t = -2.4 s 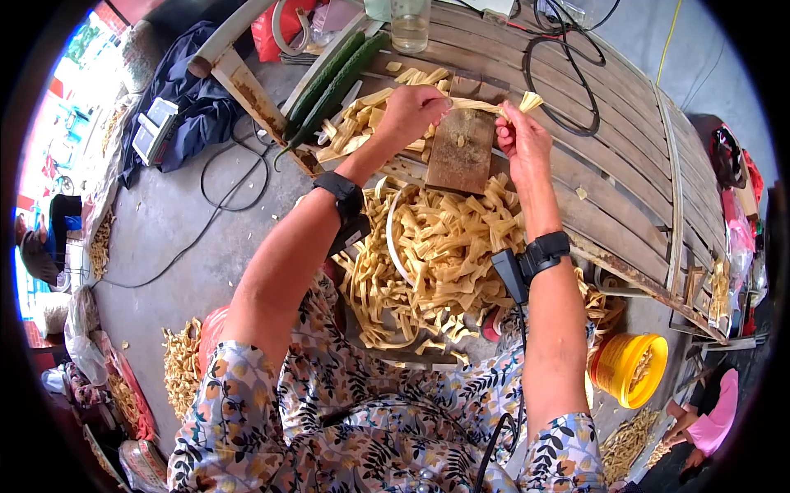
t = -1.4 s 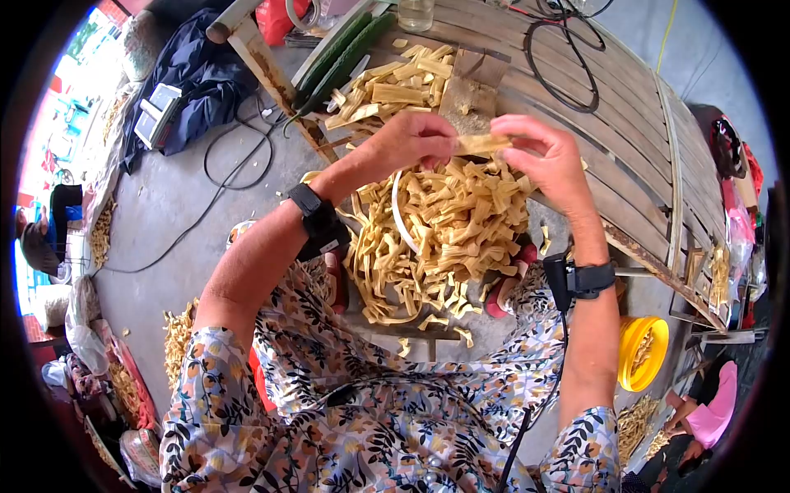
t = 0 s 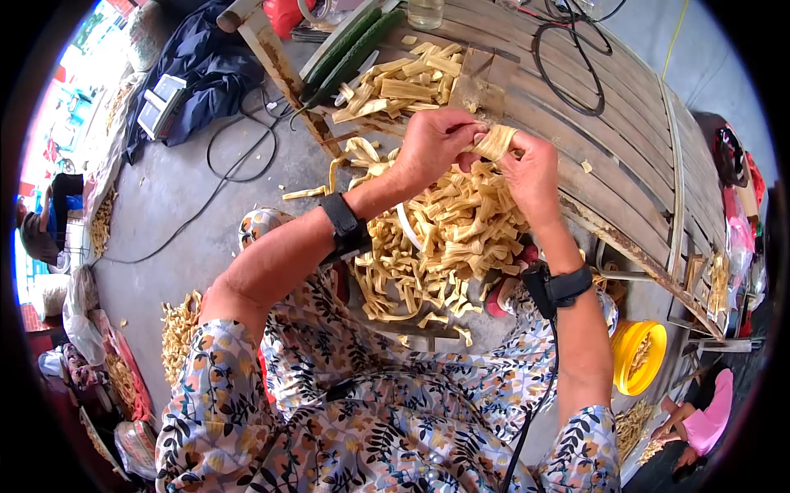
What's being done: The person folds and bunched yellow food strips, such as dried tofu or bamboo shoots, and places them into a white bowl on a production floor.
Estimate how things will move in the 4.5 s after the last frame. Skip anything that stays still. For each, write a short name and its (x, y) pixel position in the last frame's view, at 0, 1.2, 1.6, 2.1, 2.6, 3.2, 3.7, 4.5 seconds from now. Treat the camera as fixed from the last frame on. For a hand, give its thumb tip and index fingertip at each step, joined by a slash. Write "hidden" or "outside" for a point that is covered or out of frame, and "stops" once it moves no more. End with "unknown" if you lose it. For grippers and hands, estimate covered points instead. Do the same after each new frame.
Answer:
long yellow tofu skin strip: (494, 142) (505, 136) (492, 104) (493, 74) (480, 113) (505, 166) (510, 135) (482, 150)
left hand: (477, 123)/(480, 139) (477, 143)/(479, 166) (461, 108)/(458, 120) (465, 74)/(462, 81) (473, 122)/(470, 122) (485, 164)/(489, 156) (479, 126)/(477, 153) (477, 132)/(478, 137)
right hand: (486, 143)/(486, 134) (495, 138)/(490, 135) (519, 97)/(515, 98) (515, 75)/(513, 77) (513, 135)/(511, 128) (507, 136)/(501, 138) (536, 142)/(490, 158) (478, 156)/(477, 153)

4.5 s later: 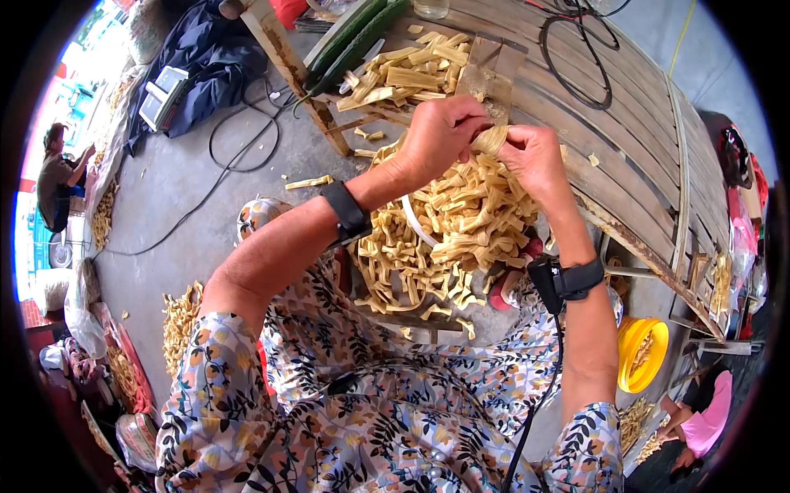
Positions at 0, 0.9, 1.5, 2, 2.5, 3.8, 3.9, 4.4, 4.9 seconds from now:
long yellow tofu skin strip: (490, 139) (486, 128) (493, 127) (490, 130) (503, 67) (499, 145) (501, 142) (514, 162) (563, 122)
yellow tofu skin knot: hidden hidden hidden (525, 100) (547, 66) (485, 119) stops
left hand: (484, 120)/(485, 125) (478, 118)/(480, 119) (472, 133)/(471, 147) (473, 134)/(473, 147) (479, 63)/(475, 73) (482, 157)/(477, 155) (485, 151)/(478, 152) (494, 166)/(496, 157) (517, 143)/(517, 168)
right hand: (485, 145)/(485, 142) (494, 128)/(491, 129) (523, 119)/(523, 128) (508, 113)/(501, 118) (530, 64)/(524, 75) (522, 136)/(519, 130) (522, 136)/(520, 128) (505, 145)/(498, 161) (658, 155)/(574, 108)

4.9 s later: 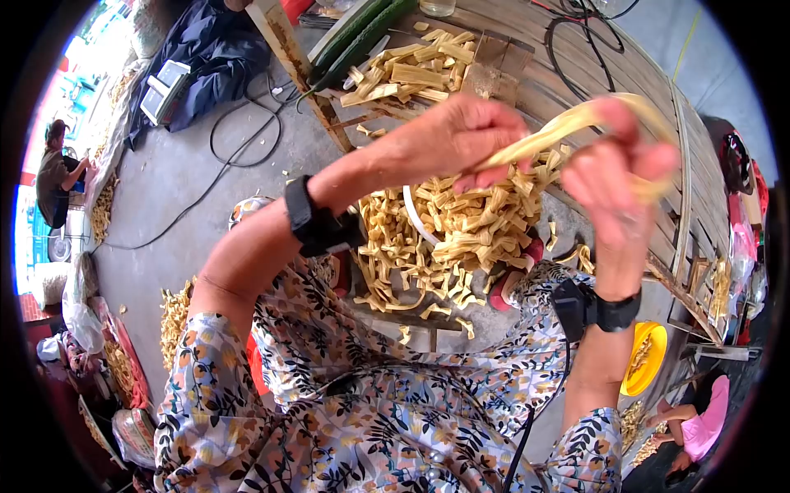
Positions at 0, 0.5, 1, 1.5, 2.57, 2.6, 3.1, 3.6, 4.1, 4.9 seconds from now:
long yellow tofu skin strip: (574, 121) (509, 138) (505, 131) (496, 119) (504, 131) (505, 133) (508, 132) (499, 109) (501, 61) (514, 119)
left hand: (526, 141)/(525, 167) (506, 139)/(517, 167) (490, 123)/(494, 129) (492, 118)/(488, 110) (480, 135)/(475, 159) (480, 137)/(475, 160) (480, 135)/(474, 158) (469, 107)/(466, 128) (476, 56)/(470, 60) (497, 123)/(499, 125)
right hand: (670, 157)/(588, 107) (495, 150)/(494, 120) (498, 130)/(495, 132) (505, 127)/(506, 115) (521, 117)/(514, 129) (524, 116)/(516, 128) (539, 115)/(526, 118) (524, 106)/(517, 103) (532, 63)/(530, 71) (521, 129)/(516, 113)

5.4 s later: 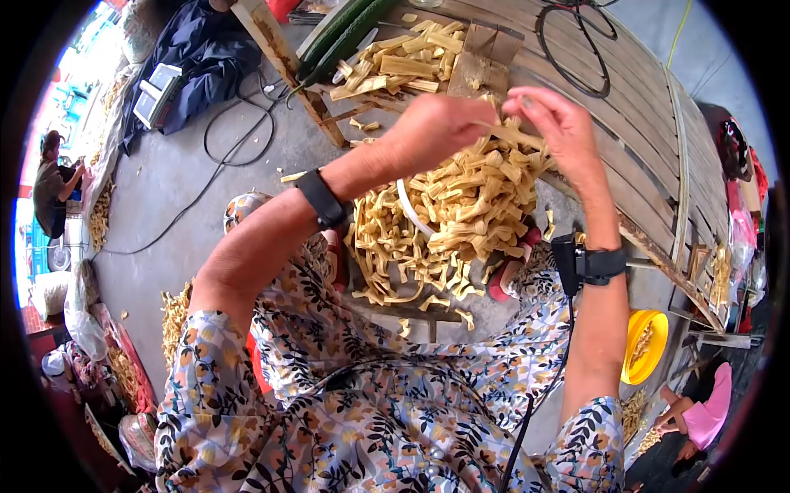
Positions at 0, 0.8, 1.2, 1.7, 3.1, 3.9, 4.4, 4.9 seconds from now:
long yellow tofu skin strip: (512, 136) (519, 135) (506, 148) (502, 125) (493, 107) (484, 56) (502, 120) (497, 122)
left hand: (482, 132)/(486, 124) (506, 131)/(515, 191) (499, 142)/(512, 163) (478, 120)/(490, 126) (475, 107)/(479, 129) (462, 53)/(457, 55) (495, 129)/(494, 116) (461, 111)/(475, 114)
right hand: (522, 103)/(511, 102) (504, 137)/(498, 112) (484, 162)/(481, 131) (494, 132)/(503, 110) (506, 101)/(502, 98) (505, 58)/(504, 65) (504, 97)/(500, 99) (490, 147)/(465, 141)

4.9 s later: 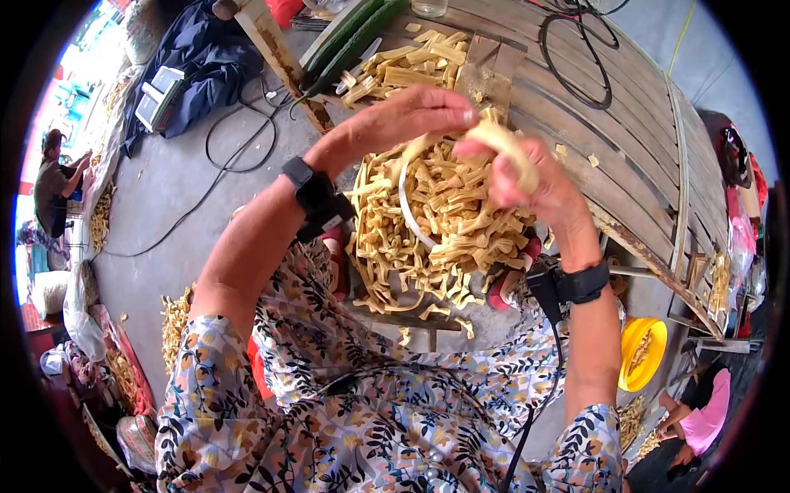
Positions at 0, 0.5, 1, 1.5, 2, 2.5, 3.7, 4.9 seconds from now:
long yellow tofu skin strip: (500, 139) (509, 129) (494, 124) (504, 130) (507, 128) (495, 104) (500, 146) (488, 135)
left hand: (465, 127)/(478, 130) (492, 128)/(498, 139) (486, 120)/(482, 138) (479, 136)/(482, 158) (480, 136)/(481, 156) (468, 107)/(468, 123) (484, 155)/(481, 149) (491, 133)/(480, 141)
right hand: (493, 165)/(469, 159) (497, 133)/(503, 120) (498, 134)/(499, 130) (581, 104)/(567, 108) (529, 108)/(520, 112) (519, 95)/(516, 101) (510, 134)/(504, 138) (480, 143)/(481, 146)

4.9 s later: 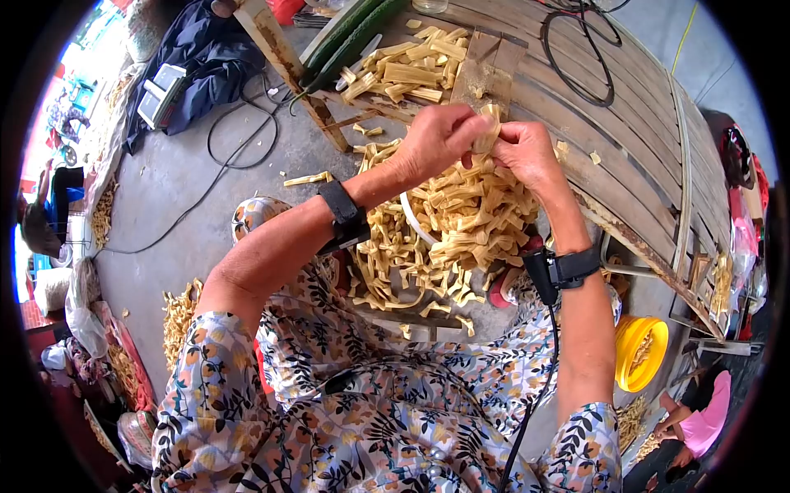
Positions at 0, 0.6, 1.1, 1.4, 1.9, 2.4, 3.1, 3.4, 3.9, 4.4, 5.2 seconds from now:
long yellow tofu skin strip: (488, 131) (500, 114) (507, 121) (499, 114) (515, 115) (498, 116) (493, 112) (486, 108) (495, 67) (495, 60) (498, 83)
left hand: (490, 128)/(480, 136) (493, 111)/(501, 115) (494, 134)/(496, 149) (504, 128)/(502, 139) (502, 126)/(504, 140) (483, 123)/(490, 145) (481, 119)/(497, 138) (482, 117)/(493, 135) (470, 63)/(466, 65) (472, 54)/(467, 54) (476, 86)/(480, 90)
right hand: (480, 139)/(481, 142) (530, 96)/(529, 87) (533, 102)/(528, 99) (512, 104)/(507, 111) (546, 91)/(540, 96) (507, 114)/(502, 109) (522, 91)/(510, 91) (504, 89)/(496, 91) (526, 65)/(527, 67) (524, 59)/(525, 61) (492, 99)/(488, 87)

